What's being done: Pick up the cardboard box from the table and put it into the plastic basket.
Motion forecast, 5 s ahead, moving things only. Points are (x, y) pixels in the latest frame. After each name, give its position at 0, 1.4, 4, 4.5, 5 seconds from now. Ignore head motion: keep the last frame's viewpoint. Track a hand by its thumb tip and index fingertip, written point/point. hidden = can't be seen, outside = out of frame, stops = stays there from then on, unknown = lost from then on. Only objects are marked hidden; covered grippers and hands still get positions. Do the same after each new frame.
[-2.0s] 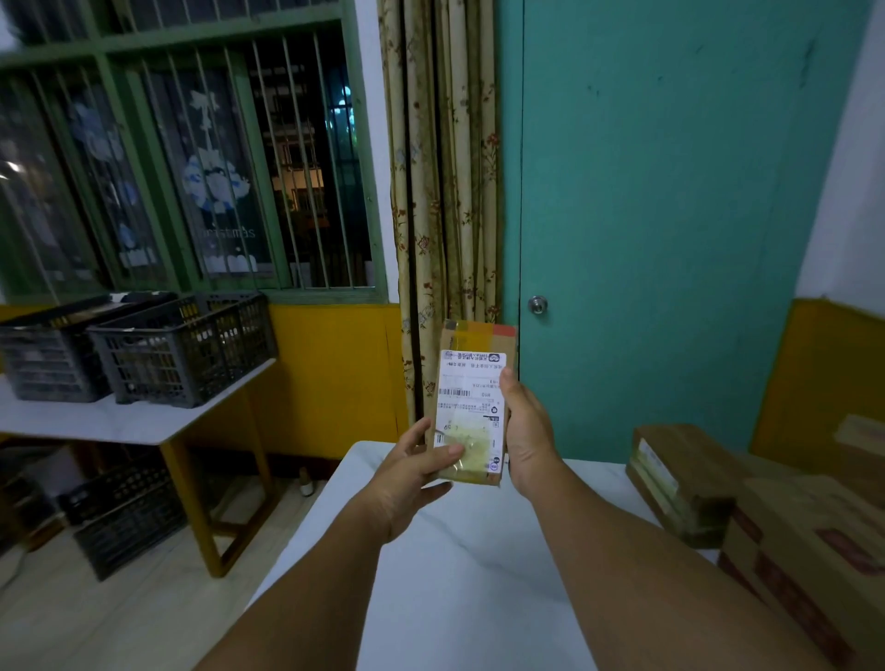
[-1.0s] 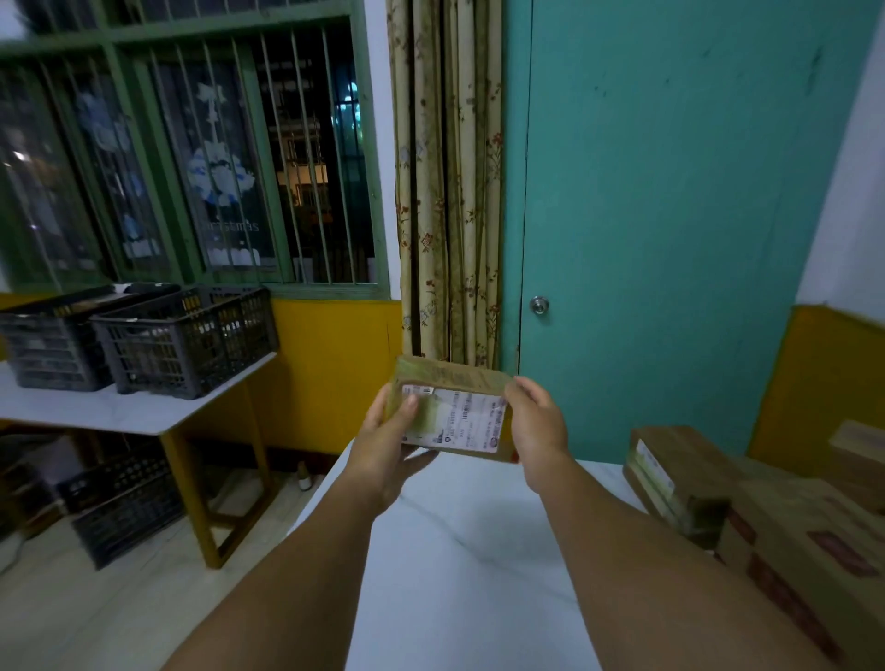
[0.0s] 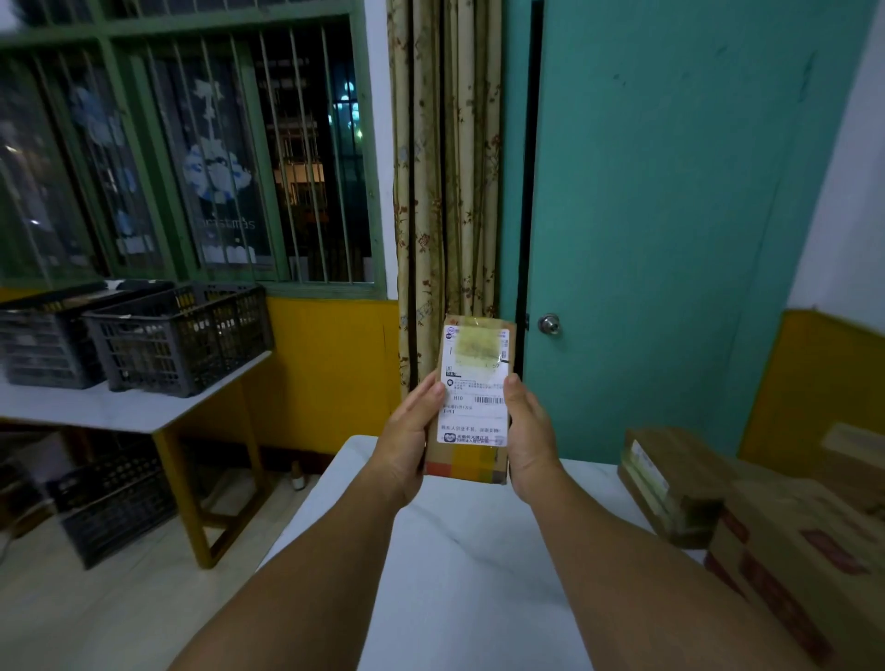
small narrow cardboard box with yellow-stained label: (473, 398) outside (194, 310) (183, 306) (172, 305)
left hand: (450, 387)/(450, 374) outside (186, 311)/(188, 312) (185, 302)/(186, 303) (185, 288)/(192, 294)
right hand: (503, 377)/(488, 376) outside (195, 313)/(203, 322) (191, 301)/(194, 310) (191, 291)/(199, 298)

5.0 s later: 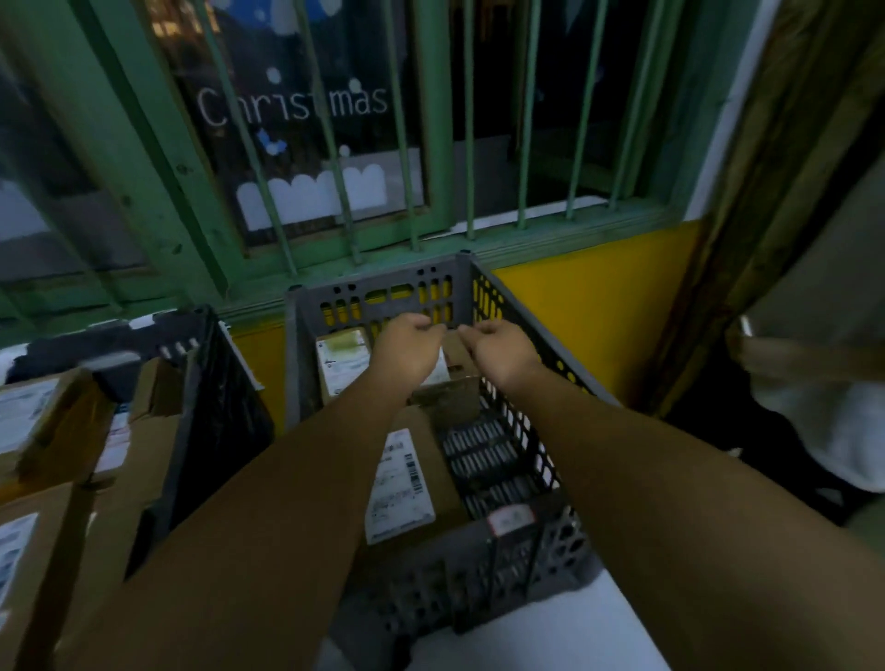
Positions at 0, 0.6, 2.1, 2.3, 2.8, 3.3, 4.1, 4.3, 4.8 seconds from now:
left hand: (441, 321)/(435, 329) (738, 321)/(721, 315) unknown
right hand: (459, 324)/(465, 334) (738, 363)/(731, 370) unknown

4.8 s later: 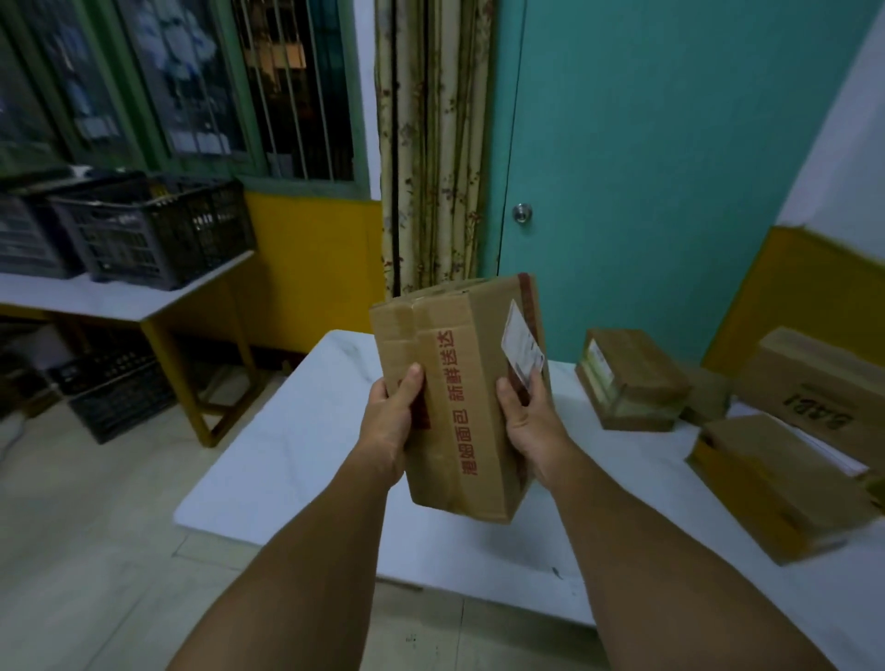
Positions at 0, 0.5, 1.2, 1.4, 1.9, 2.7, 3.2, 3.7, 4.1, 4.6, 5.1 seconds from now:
large cardboard box with red stripe and print: (460, 397) (477, 387) (515, 363) (503, 364) (492, 360) (503, 289) (546, 223) (534, 263) (481, 294) (419, 328) (215, 369)
left hand: (420, 361)/(419, 371) (395, 316)/(442, 356) (425, 361)/(426, 327) (407, 338)/(443, 352) (383, 337)/(435, 352) (475, 340)/(441, 327) (398, 256)/(430, 264) (439, 279)/(427, 279) (422, 281)/(446, 298) (349, 323)/(383, 336) (106, 371)/(143, 379)
right hand: (499, 377)/(527, 363) (521, 359)/(505, 379) (619, 361)/(607, 395) (599, 354)/(584, 369) (595, 338)/(583, 340) (556, 299)/(551, 308) (573, 286)/(558, 284) (591, 278)/(567, 285) (555, 263)/(549, 265) (482, 295)/(478, 304) (244, 320)/(252, 324)

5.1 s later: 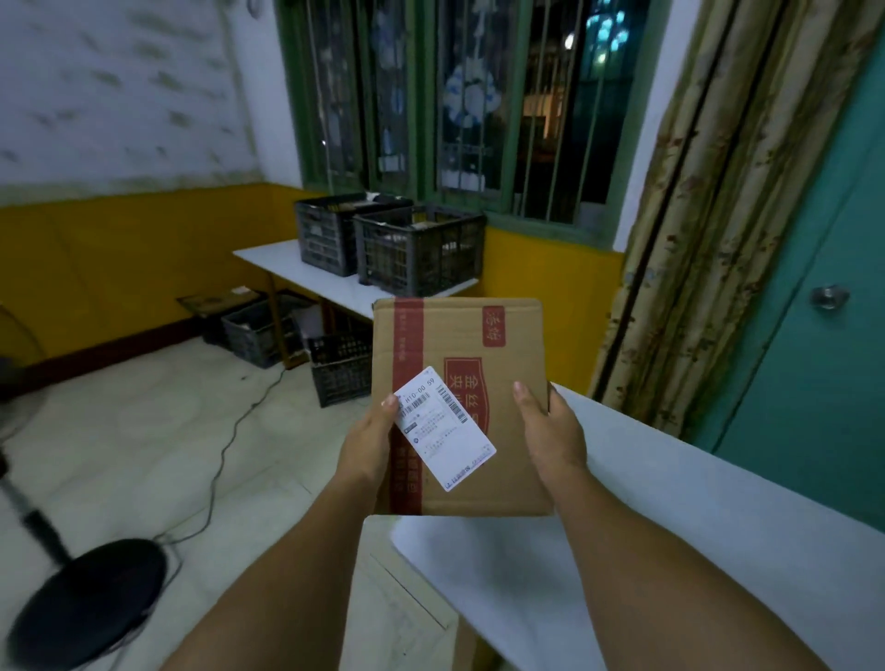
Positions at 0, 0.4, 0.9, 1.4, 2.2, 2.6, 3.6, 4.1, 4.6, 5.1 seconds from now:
large cardboard box with red stripe and print: (460, 407) (281, 352) (274, 271) (302, 194) (407, 169) (417, 175) (409, 205) (416, 228) (415, 233) (412, 225)
left hand: (396, 394)/(416, 407) (223, 347)/(244, 359) (239, 263)/(250, 275) (276, 188)/(282, 196) (390, 166)/(395, 173) (401, 164)/(404, 174) (409, 173)/(419, 189) (414, 213)/(416, 222) stops
right hand: (520, 378)/(519, 379) (324, 327)/(329, 328) (306, 256)/(311, 260) (325, 188)/(330, 191) (428, 160)/(429, 167) (437, 161)/(440, 174) (431, 176)/(422, 182) (430, 215)/(430, 216) (421, 218)/(434, 221) (414, 216)/(430, 218)

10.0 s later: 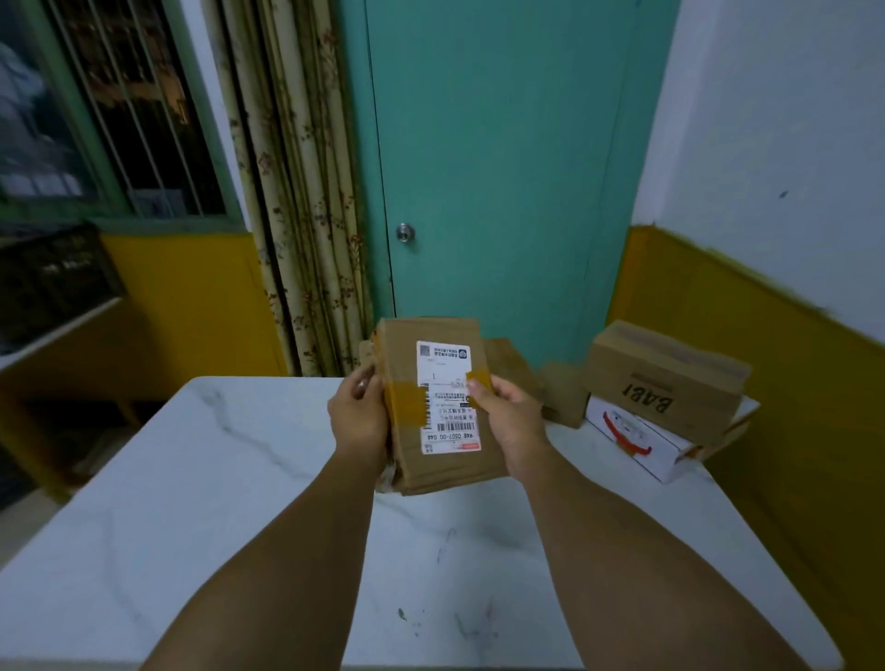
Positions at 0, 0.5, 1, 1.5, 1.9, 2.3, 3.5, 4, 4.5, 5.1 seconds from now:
cardboard box with orange tape: (440, 404) (461, 392) (465, 403) (460, 412) (438, 386) (448, 385) (352, 436) outside outside outside
left hand: (376, 367)/(382, 364) (420, 355)/(448, 372) (430, 368)/(451, 380) (453, 368)/(457, 367) (435, 345)/(411, 325) (430, 338)/(434, 339) (289, 428)/(314, 436) outside outside outside
right hand: (467, 384)/(472, 377) (499, 369)/(499, 360) (504, 384)/(500, 376) (535, 380)/(509, 412) (484, 369)/(498, 384) (490, 360)/(466, 375) (393, 395)/(363, 430) (7, 475)/outside outside outside

